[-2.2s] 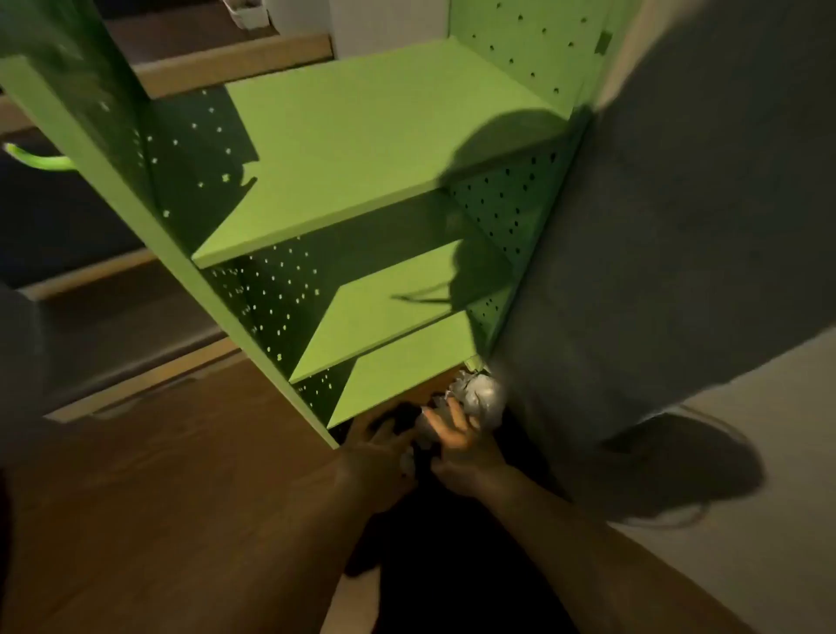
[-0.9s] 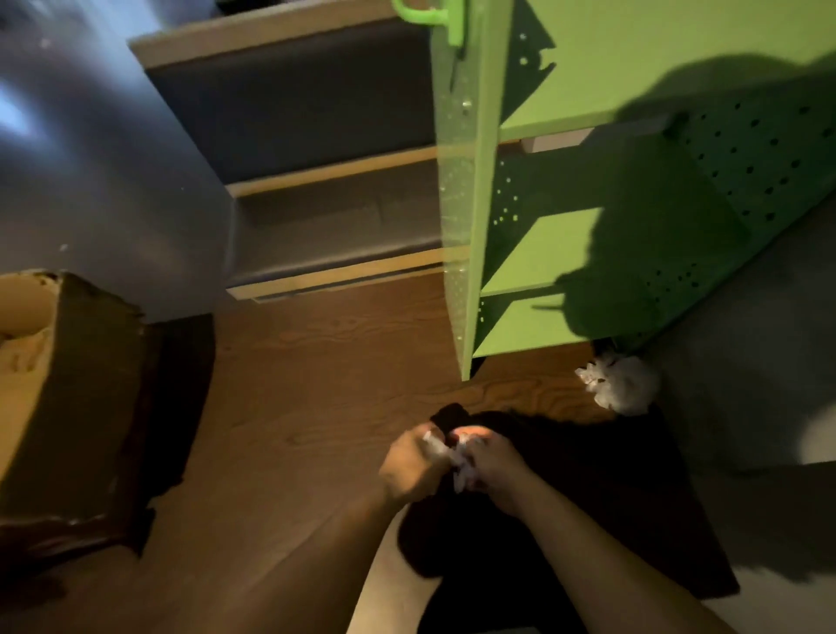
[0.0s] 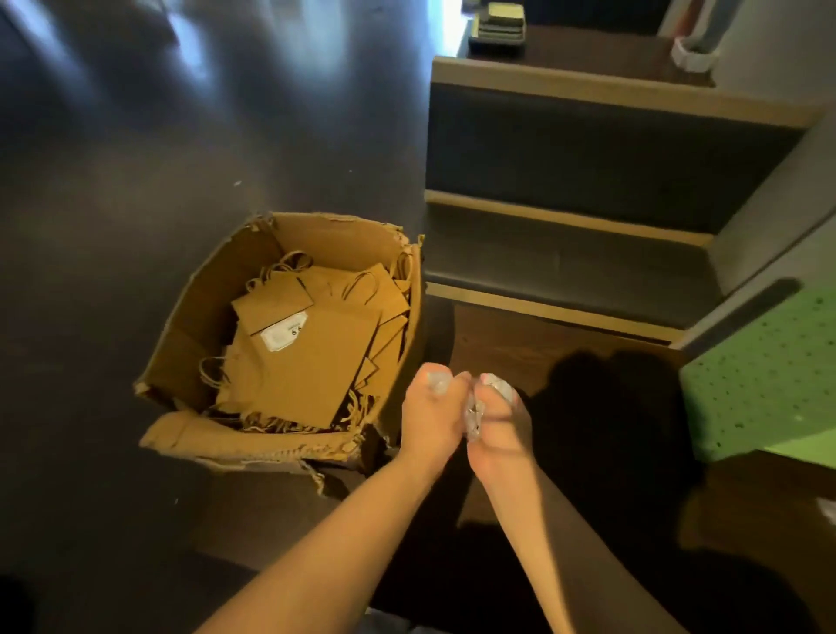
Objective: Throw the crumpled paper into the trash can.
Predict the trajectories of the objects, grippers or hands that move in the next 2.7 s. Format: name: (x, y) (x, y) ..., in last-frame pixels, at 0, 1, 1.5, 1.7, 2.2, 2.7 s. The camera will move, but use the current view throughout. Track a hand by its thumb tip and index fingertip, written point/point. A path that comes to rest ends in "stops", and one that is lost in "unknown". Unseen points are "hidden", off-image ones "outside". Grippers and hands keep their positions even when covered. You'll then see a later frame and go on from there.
crumpled white paper pieces: (470, 403) (251, 378) (255, 413) stops
left hand: (467, 373)/(463, 388) (60, 325)/(73, 325) (82, 320)/(106, 338) (86, 301)/(118, 306) (205, 210)/(229, 215) (478, 279)/(506, 296)
right hand: (470, 381)/(475, 379) (71, 313)/(89, 323) (140, 291)/(161, 326) (133, 280)/(151, 304) (255, 215)/(240, 226) (532, 296)/(504, 296)

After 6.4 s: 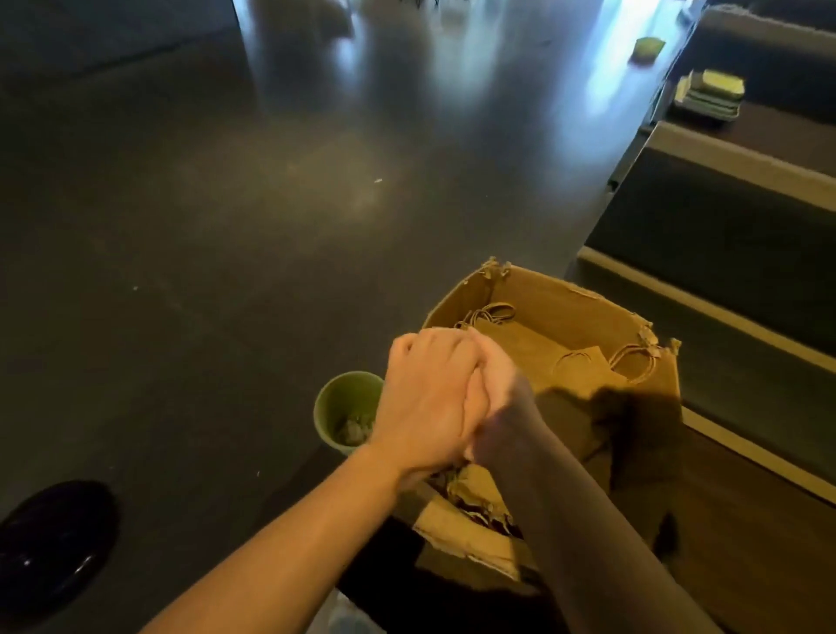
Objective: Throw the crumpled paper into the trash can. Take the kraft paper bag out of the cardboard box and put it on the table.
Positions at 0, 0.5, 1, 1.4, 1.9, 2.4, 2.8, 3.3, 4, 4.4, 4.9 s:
pile of kraft paper bags: (562, 405) (562, 405) (562, 405) (562, 405) (562, 405) (525, 427) (515, 425) (524, 408) (541, 404) (549, 408) (558, 392)
kraft paper bag: (534, 457) (534, 457) (534, 457) (534, 457) (534, 457) (532, 451) (522, 442) (528, 426) (551, 429) (560, 434) (571, 417)
kraft paper bag: (487, 376) (487, 376) hidden hidden hidden (488, 370) (483, 369) (495, 344) (500, 344) (506, 346) (520, 319)

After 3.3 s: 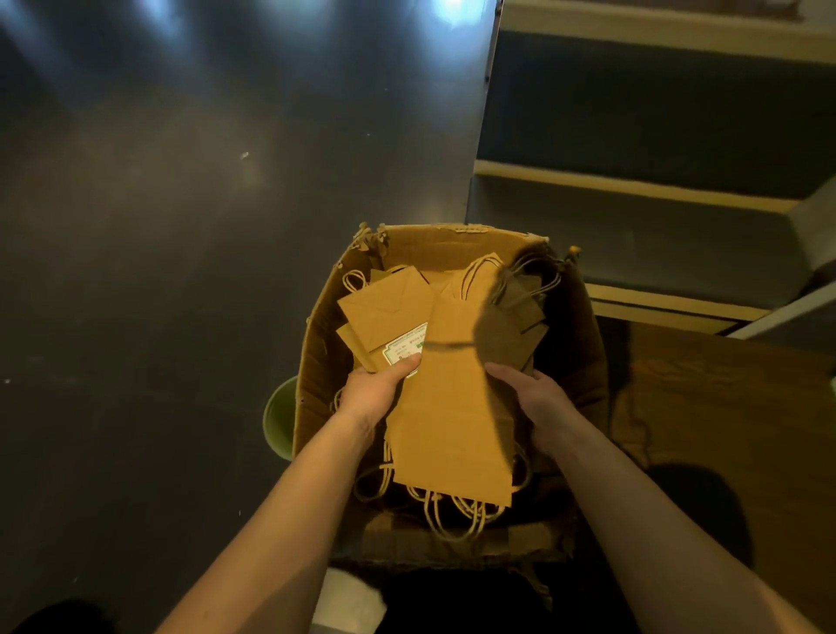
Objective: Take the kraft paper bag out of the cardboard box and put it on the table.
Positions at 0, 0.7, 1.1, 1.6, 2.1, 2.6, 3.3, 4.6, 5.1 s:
pile of kraft paper bags: (447, 379) (460, 371) (469, 374) (468, 364) (669, 334) outside (833, 568) outside outside
kraft paper bag: (455, 399) (478, 398) (489, 402) (490, 395) (767, 404) outside outside outside outside
kraft paper bag: (395, 324) (398, 325) (403, 327) (401, 302) (621, 238) outside (792, 517) outside outside
left hand: (421, 352)/(403, 355) (433, 366)/(405, 357) (459, 386)/(441, 372) (454, 362)/(430, 338) (637, 335)/(597, 292) outside (787, 556)/(714, 547) (794, 584)/(816, 566) (778, 574)/(785, 553)
right hand: (484, 367)/(497, 372) (487, 364)/(508, 349) (492, 364)/(544, 334) (504, 356)/(523, 336) (690, 340)/(690, 311) outside (827, 563)/outside (835, 581)/outside outside

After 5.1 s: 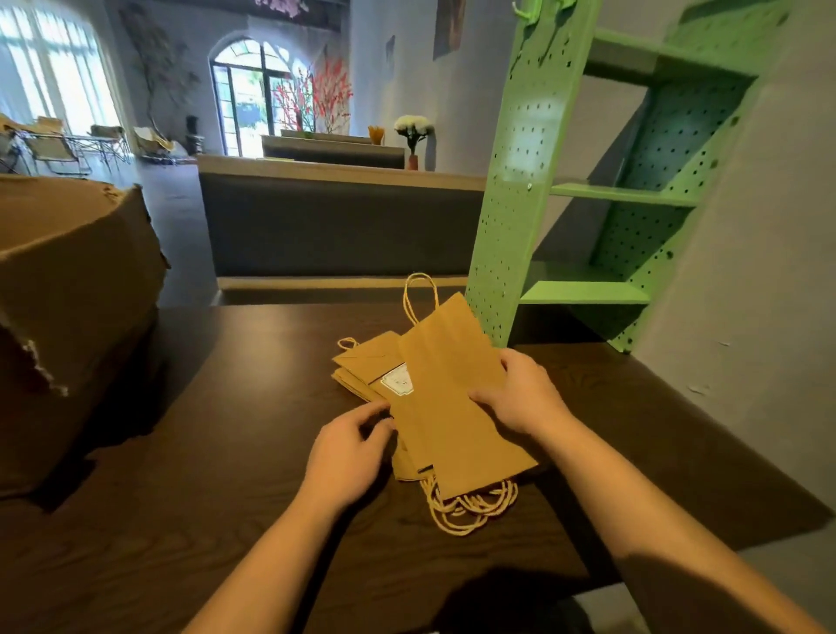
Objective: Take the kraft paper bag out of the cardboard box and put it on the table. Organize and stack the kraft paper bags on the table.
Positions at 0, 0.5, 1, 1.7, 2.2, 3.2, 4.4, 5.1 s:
kraft paper bag: (457, 396) (215, 411) (247, 455) (258, 502) (251, 519) (251, 519) (251, 519) hidden
kraft paper bag: (381, 369) (381, 369) (381, 369) (422, 386) (418, 385) (306, 408) (286, 506) (290, 510)
kraft paper bag: hidden hidden hidden hidden hidden (413, 389) (413, 389) (437, 386)
left hand: (388, 413)/(395, 395) (309, 363)/(352, 373) (256, 451)/(269, 431) (297, 447)/(308, 424) (331, 432)/(331, 404) (284, 379)/(300, 370) (271, 415)/(243, 437) (333, 427)/(331, 393)
right hand: (468, 388)/(483, 364) (327, 364)/(313, 389) (305, 446)/(299, 419) (381, 404)/(396, 378) (409, 398)/(409, 375) (364, 361)/(360, 332) (336, 428)/(333, 415) (413, 400)/(413, 379)

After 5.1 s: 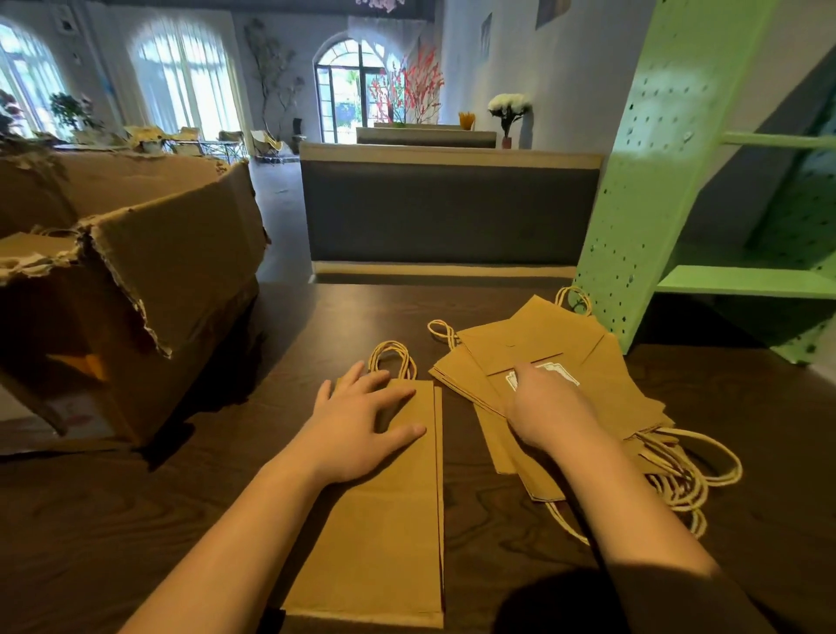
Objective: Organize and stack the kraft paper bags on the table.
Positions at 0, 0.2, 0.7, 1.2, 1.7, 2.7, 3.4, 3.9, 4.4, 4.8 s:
kraft paper bag: (559, 386) (555, 384) (525, 349) (402, 418) (363, 468) (366, 511) stops
kraft paper bag: hidden hidden hidden (562, 402) (562, 402) (560, 398) (390, 361) (444, 381) (434, 288) (361, 445)
left hand: (423, 421)/(421, 382) (423, 400)/(426, 393) (378, 353)/(407, 360) (361, 364)/(383, 369) (350, 365)/(358, 391) (417, 409)/(405, 429) (326, 329)/(365, 356) (370, 354)/(361, 293) (362, 336)/(363, 336) (367, 370)/(372, 398)
right hand: (515, 399)/(514, 375) (498, 401)/(504, 365) (506, 351)/(492, 314) (454, 375)/(421, 380) (422, 414)/(417, 397) (501, 406)/(497, 398) (462, 381)/(429, 366) (481, 360)/(474, 345) (495, 333)/(496, 324) (444, 403)/(440, 390)

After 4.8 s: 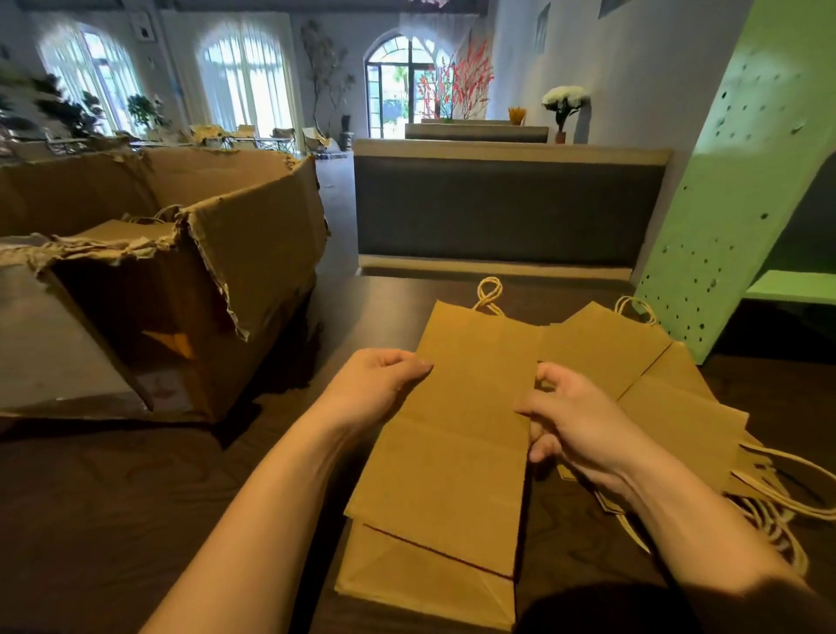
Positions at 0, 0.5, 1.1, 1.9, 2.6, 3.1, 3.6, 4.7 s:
kraft paper bag: (457, 438) (442, 488) (432, 536) stops
kraft paper bag: (604, 346) (604, 346) (626, 316) (608, 308) (469, 366) (515, 370) (480, 393) (435, 495)
left hand: (430, 364)/(433, 392) (413, 383)/(379, 409) (477, 431)/(445, 426) (478, 418)/(444, 422) (435, 369)/(436, 387) (458, 364)/(464, 339) (433, 313)/(461, 354) (407, 382)/(378, 415)
right hand: (508, 402)/(503, 389) (494, 418)/(510, 425) (568, 385)/(581, 353) (607, 347)/(597, 348) (429, 437)/(417, 407) (517, 360)/(492, 369) (487, 368)/(488, 348) (488, 404)/(501, 407)

